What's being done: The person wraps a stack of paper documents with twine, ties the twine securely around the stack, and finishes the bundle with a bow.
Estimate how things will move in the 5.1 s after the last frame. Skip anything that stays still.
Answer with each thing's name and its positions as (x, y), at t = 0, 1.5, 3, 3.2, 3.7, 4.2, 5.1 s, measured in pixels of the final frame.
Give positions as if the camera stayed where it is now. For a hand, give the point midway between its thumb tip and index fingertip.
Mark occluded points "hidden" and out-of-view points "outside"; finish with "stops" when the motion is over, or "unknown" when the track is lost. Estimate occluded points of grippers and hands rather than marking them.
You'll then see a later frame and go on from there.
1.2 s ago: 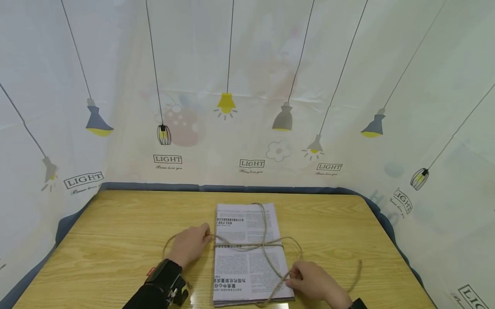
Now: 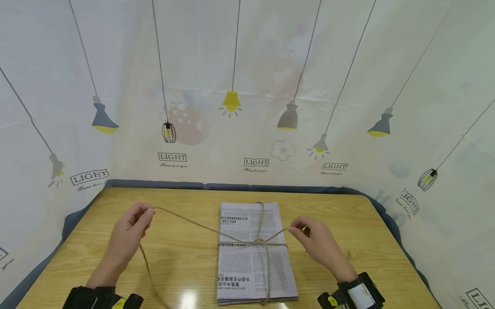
brown jute twine: (259, 243) (255, 244) (251, 243) (251, 244) (247, 240) stops
left hand: (160, 209) (123, 235) (142, 185) (148, 175) (132, 183) (136, 211) (193, 241)
right hand: (287, 227) (307, 236) (290, 210) (288, 208) (295, 212) (295, 218) (290, 218)

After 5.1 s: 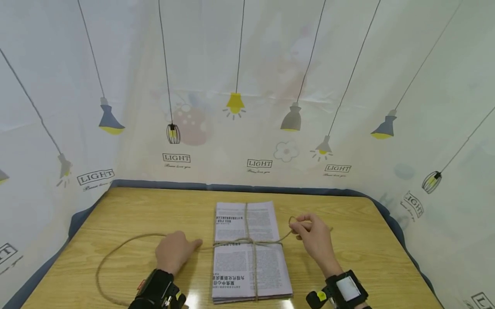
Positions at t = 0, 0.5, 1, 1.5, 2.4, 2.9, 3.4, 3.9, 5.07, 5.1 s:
left hand: (196, 241) (195, 241) (190, 221) (182, 222) (198, 208) (199, 207) (197, 210) (199, 210) (196, 199) (194, 197)
right hand: (292, 219) (294, 218) (296, 215) (298, 225) (293, 208) (278, 202) (253, 209) (255, 219) (266, 230) (267, 230)

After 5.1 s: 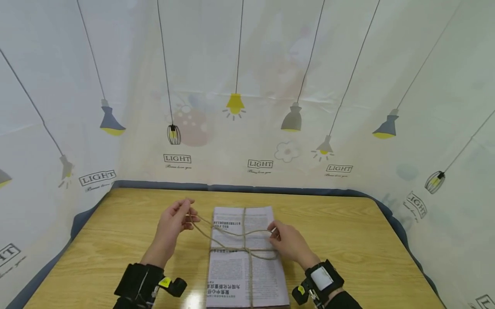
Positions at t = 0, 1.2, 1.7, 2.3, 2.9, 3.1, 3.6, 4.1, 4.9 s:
left hand: (195, 198) (181, 159) (221, 165) (230, 165) (244, 168) (237, 176) (227, 200) (218, 210) (221, 213)

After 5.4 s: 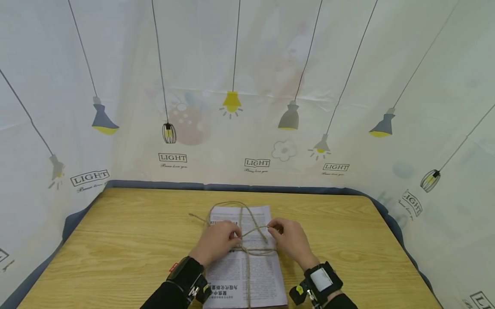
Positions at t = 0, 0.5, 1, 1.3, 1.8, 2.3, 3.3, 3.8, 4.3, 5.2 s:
left hand: (243, 234) (244, 232) (244, 232) (243, 232) (241, 230) (213, 214) (188, 219) (152, 219) (159, 229) (212, 229)
right hand: (267, 224) (263, 231) (263, 239) (262, 242) (288, 260) (293, 262) (321, 251) (354, 251) unknown

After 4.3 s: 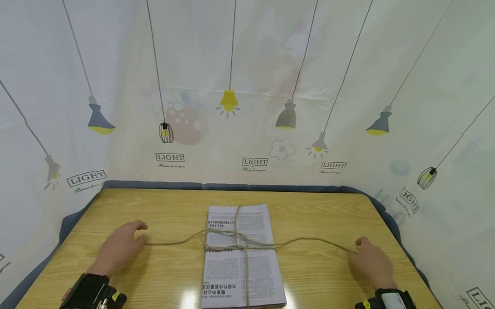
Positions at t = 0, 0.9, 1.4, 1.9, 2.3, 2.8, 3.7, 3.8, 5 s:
left hand: (157, 229) (210, 228) (212, 223) (203, 220) (201, 223) (202, 226) (198, 229) (195, 230) (186, 234)

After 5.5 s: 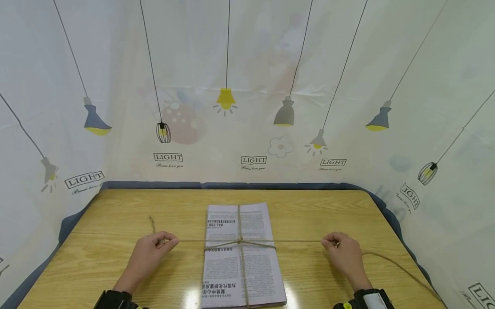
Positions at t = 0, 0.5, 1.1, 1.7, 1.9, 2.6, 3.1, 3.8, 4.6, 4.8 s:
left hand: (183, 235) (181, 240) (180, 239) (183, 241) (186, 239) (205, 243) (204, 242) (207, 233) (229, 221) (238, 220)
right hand: (320, 236) (319, 241) (320, 244) (312, 247) (298, 248) (277, 244) (279, 241) (279, 243) (277, 238) (278, 238)

